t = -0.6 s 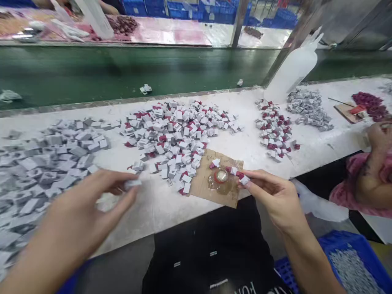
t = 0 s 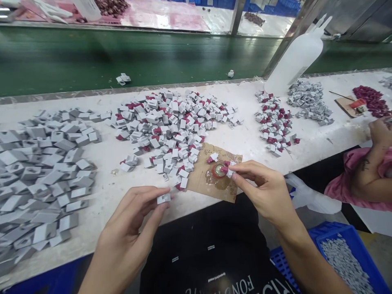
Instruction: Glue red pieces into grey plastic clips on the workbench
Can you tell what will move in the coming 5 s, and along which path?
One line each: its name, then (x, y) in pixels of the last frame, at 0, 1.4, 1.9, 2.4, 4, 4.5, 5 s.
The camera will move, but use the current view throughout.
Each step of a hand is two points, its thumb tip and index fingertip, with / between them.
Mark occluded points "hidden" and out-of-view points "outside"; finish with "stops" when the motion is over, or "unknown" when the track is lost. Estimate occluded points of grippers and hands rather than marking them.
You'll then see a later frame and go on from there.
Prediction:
grey plastic clip: (164, 198) (234, 173) hidden hidden hidden hidden hidden
red and grey clip piece: (228, 170) (246, 176) (212, 100) (174, 69) outside stops
red and grey clip piece: (231, 73) (231, 73) (231, 73) (231, 73) (258, 162) (259, 164) (235, 171)
grey plastic clip: hidden hidden hidden hidden (150, 189) (144, 193) (172, 192)
left hand: (163, 206)/(170, 192) (240, 177)/(243, 172) (215, 115)/(212, 117) (180, 67)/(174, 79) (146, 193)/(154, 184) (150, 198)/(145, 189) (175, 196)/(169, 187)
right hand: (231, 174)/(227, 170) (243, 178)/(245, 169) (252, 146)/(250, 138) (197, 79)/(188, 72) (258, 162)/(253, 161) (258, 169)/(252, 164) (236, 174)/(227, 171)

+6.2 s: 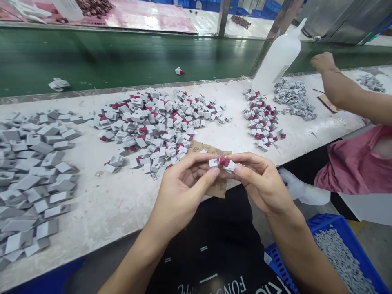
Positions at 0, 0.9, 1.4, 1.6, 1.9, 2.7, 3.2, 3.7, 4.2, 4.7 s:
red and grey clip piece: (227, 164) (120, 110) (131, 66) (158, 67) (150, 68) (82, 76) stops
red and grey clip piece: (179, 71) (179, 71) (148, 59) (180, 57) (198, 85) (186, 166) (202, 188) (209, 171) (200, 170) (204, 169)
grey plastic clip: hidden hidden hidden hidden hidden hidden hidden hidden (122, 189) (179, 179)
left hand: (225, 166)/(222, 161) (137, 119)/(136, 115) (135, 74)/(131, 71) (159, 71)/(154, 73) (164, 72)/(156, 70) (199, 168)/(201, 170) (147, 193)/(148, 186) unknown
right hand: (231, 165)/(227, 160) (174, 86)/(166, 83) (155, 71)/(151, 66) (185, 64)/(179, 59) (200, 85)/(207, 91) (205, 177)/(201, 166) (220, 190)/(215, 183) (222, 174)/(218, 169) (214, 169)/(212, 165) (215, 168)/(213, 163)

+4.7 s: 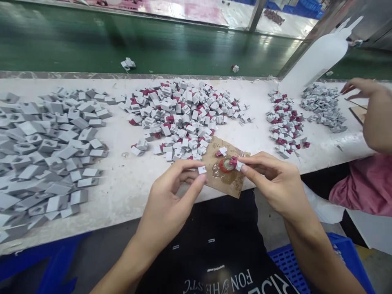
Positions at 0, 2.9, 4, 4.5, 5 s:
red and grey clip piece: (236, 164) (11, 30) stops
red and grey clip piece: (235, 69) (258, 164) (236, 162) (236, 162) (259, 164)
grey plastic clip: hidden hidden (151, 170) (202, 159) (241, 161)
left hand: (205, 175)/(204, 167) (81, 154)/(92, 156) (151, 174)/(155, 170) (205, 166)/(202, 157) (247, 165)/(248, 159)
right hand: (239, 165)/(237, 160) (260, 168)/(260, 164) (241, 167)/(233, 165) (241, 165)/(232, 166) (262, 168)/(261, 159)

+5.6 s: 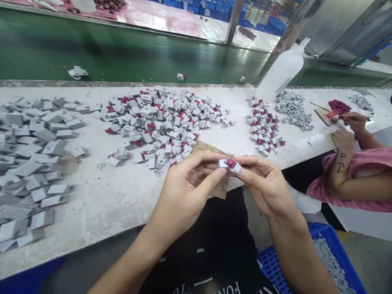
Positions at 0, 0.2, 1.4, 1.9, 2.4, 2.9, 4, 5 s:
red and grey clip piece: (233, 165) (231, 168) (204, 154) (148, 103) (77, 34) (124, 62) hidden hidden
red and grey clip piece: (181, 77) (181, 77) (181, 77) (181, 77) (181, 77) hidden hidden (161, 69)
left hand: (231, 167)/(230, 161) (230, 169)/(231, 164) (201, 158)/(212, 151) (155, 102)/(154, 106) (88, 37)/(76, 36) (120, 56)/(116, 59) (119, 64)/(107, 62) (135, 71)/(126, 69)
right hand: (235, 169)/(236, 161) (233, 171)/(234, 163) (218, 144)/(211, 141) (204, 75)/(209, 72) (142, 54)/(149, 55) unknown

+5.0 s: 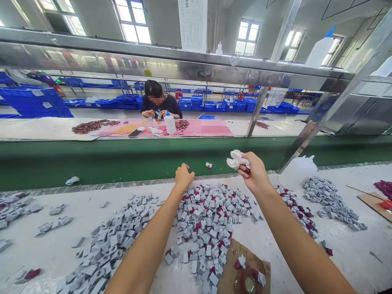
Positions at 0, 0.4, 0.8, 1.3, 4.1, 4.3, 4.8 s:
red and grey clip piece: (209, 165) (204, 163) (207, 163) (227, 173) (216, 165) (234, 164) hidden
crumpled white rag: (237, 160) (250, 181) (242, 179) (236, 173) hidden (321, 55) (321, 55)
left hand: (194, 169)/(189, 167) (208, 162)/(205, 159) (212, 165)/(209, 163) (235, 175)/(233, 173) (221, 166)/(217, 163) (238, 165)/(233, 161) (253, 166)/(249, 162)
right hand: (237, 152)/(250, 158) (247, 173)/(258, 180) (239, 172)/(243, 175) (230, 168)/(234, 170) (301, 54)/(307, 60) (327, 48)/(333, 41) (293, 181)/(303, 182)

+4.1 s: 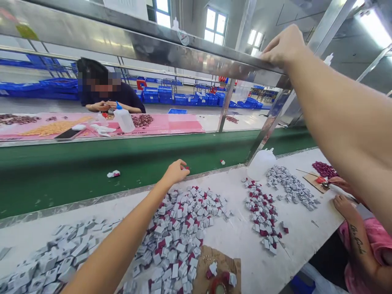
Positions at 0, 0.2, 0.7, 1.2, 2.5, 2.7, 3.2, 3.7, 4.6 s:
red and grey clip piece: (186, 167) (205, 163) hidden hidden hidden hidden hidden hidden hidden
left hand: (191, 168)/(187, 164) (209, 164)/(205, 160) (225, 163)/(220, 159) (255, 191)/(251, 185) outside outside outside unknown
right hand: (260, 48)/(265, 55) (282, 45)/(286, 38) (258, 179)/(266, 178) unknown

